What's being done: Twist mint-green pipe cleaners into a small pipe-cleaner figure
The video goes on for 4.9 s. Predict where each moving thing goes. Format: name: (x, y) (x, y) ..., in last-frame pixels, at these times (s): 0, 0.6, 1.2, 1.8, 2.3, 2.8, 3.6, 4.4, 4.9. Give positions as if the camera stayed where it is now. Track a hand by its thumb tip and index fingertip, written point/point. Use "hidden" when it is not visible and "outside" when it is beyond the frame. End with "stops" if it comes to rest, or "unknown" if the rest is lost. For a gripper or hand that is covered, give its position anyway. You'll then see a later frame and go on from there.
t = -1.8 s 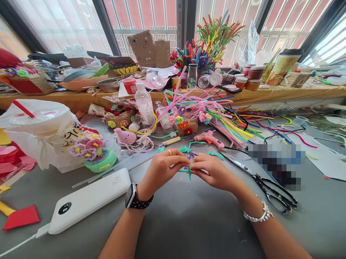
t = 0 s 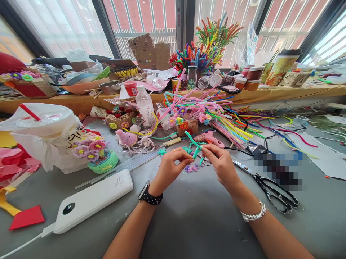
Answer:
mint-green pipe-cleaner figure: (197, 147) (196, 150) (192, 153) (193, 152) (195, 153) (197, 153) (195, 157) (194, 153) (193, 154)
left hand: (194, 159)/(193, 163) (192, 162)/(194, 155) (193, 158)/(193, 154) (194, 159)/(196, 159) (196, 160)/(191, 156) (193, 156)/(193, 156) (191, 155)/(192, 157) (194, 158)/(194, 153) (192, 156)/(192, 154)
right hand: (202, 149)/(198, 151) (201, 151)/(196, 152) (196, 156)/(191, 154) (195, 155)/(197, 162) (198, 153)/(199, 162) (200, 152)/(201, 160) (196, 155)/(199, 166) (196, 158)/(195, 162) (197, 155)/(196, 147)

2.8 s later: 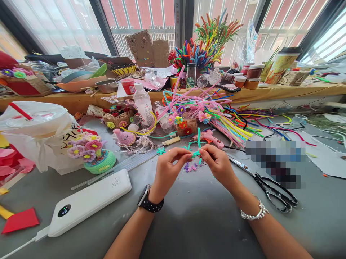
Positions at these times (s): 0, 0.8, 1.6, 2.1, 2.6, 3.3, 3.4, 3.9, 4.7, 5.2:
mint-green pipe-cleaner figure: (197, 153) (195, 156) (194, 152) (192, 153) (188, 150) (186, 158) (186, 156) (185, 155) (186, 166) (187, 156)
left hand: (192, 155)/(192, 156) (191, 155)/(191, 157) (194, 157)/(193, 152) (192, 155)/(191, 154) (188, 151)/(186, 150) (191, 162)/(189, 159) (192, 159)/(189, 158) (188, 154)/(184, 153) (190, 166)/(184, 166) (192, 157)/(191, 158)
right hand: (200, 151)/(201, 160) (196, 155)/(198, 166) (195, 157)/(194, 162) (197, 154)/(196, 146) (187, 162)/(186, 164) (191, 167)/(191, 170) (191, 163)/(192, 167) (190, 160)/(189, 161) (195, 167)/(194, 170) (196, 159)/(195, 161)

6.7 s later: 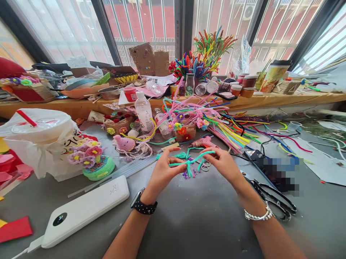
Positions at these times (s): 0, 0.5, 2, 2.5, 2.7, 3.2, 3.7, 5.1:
mint-green pipe-cleaner figure: (189, 163) (190, 167) (189, 163) (188, 162) (189, 163) (189, 162) (191, 161) (196, 159)
left hand: (188, 165)/(181, 150) (191, 167)/(186, 148) (192, 162)/(190, 162) (193, 164)/(190, 164) (193, 163)/(190, 164) (192, 162)/(187, 161) (192, 166)/(194, 163) (195, 166)/(192, 169)
right hand: (202, 155)/(200, 156) (192, 168)/(190, 167) (195, 167)/(187, 164) (193, 162)/(191, 156) (191, 164)/(190, 166) (190, 163)/(188, 170) (193, 159)/(192, 166) (200, 156)/(198, 162)

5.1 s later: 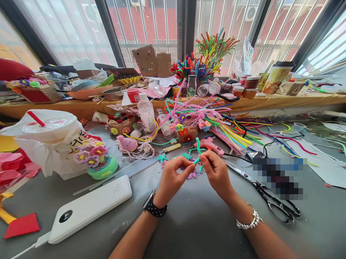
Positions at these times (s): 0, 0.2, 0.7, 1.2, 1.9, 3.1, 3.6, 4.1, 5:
mint-green pipe-cleaner figure: (197, 160) (197, 162) (194, 160) (192, 161) (190, 158) (186, 158) (189, 160) (190, 161) (187, 156)
left hand: (196, 166)/(194, 170) (197, 169)/(195, 173) (196, 166)/(193, 159) (196, 164)/(197, 161) (187, 159)/(188, 156) (184, 156)/(185, 151) (185, 160)/(187, 159) (189, 161)/(188, 159) (183, 155)/(180, 148)
right hand: (201, 156)/(199, 163) (199, 158)/(200, 166) (197, 162)/(194, 163) (197, 164)/(192, 164) (204, 159)/(203, 166) (200, 159)/(198, 158) (195, 160)/(191, 167) (196, 163)/(193, 165) (198, 158)/(195, 163)

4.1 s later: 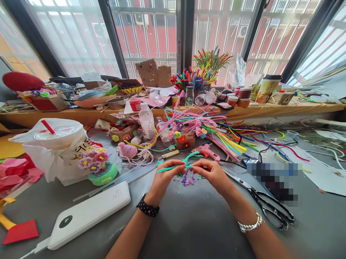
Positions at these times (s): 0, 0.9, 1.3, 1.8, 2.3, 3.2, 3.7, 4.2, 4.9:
mint-green pipe-cleaner figure: (188, 166) (184, 162) (187, 166) (182, 164) (183, 165) (181, 161) (181, 161) (182, 163) (192, 159)
left hand: (186, 166)/(186, 165) (181, 161)/(178, 154) (190, 171)/(190, 162) (186, 167)/(183, 161) (188, 165)/(187, 158) (180, 162)/(177, 161) (179, 161)/(176, 158) (183, 163)/(181, 156) (186, 163)/(187, 160)
right hand: (193, 168)/(190, 170) (195, 164)/(193, 169) (192, 173)/(191, 177) (188, 173)/(186, 178) (188, 172)/(186, 176) (189, 175)/(189, 176) (187, 176)/(188, 177) (185, 182)/(189, 184) (192, 169)/(191, 166)

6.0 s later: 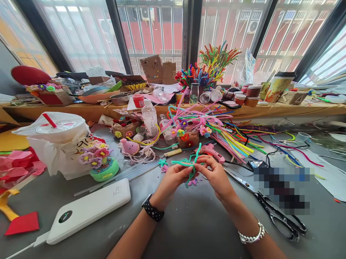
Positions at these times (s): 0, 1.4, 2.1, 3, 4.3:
mint-green pipe-cleaner figure: (194, 165) (195, 170) (193, 171) (187, 161) (190, 166)
left hand: (195, 168)/(198, 167) (196, 173)/(200, 172) (194, 173)/(196, 173) (186, 162)/(185, 160) (195, 170)/(199, 169)
right hand: (195, 164)/(195, 164) (198, 165)/(195, 158) (198, 164)/(195, 166) (189, 175)/(187, 181) (200, 166)/(193, 164)

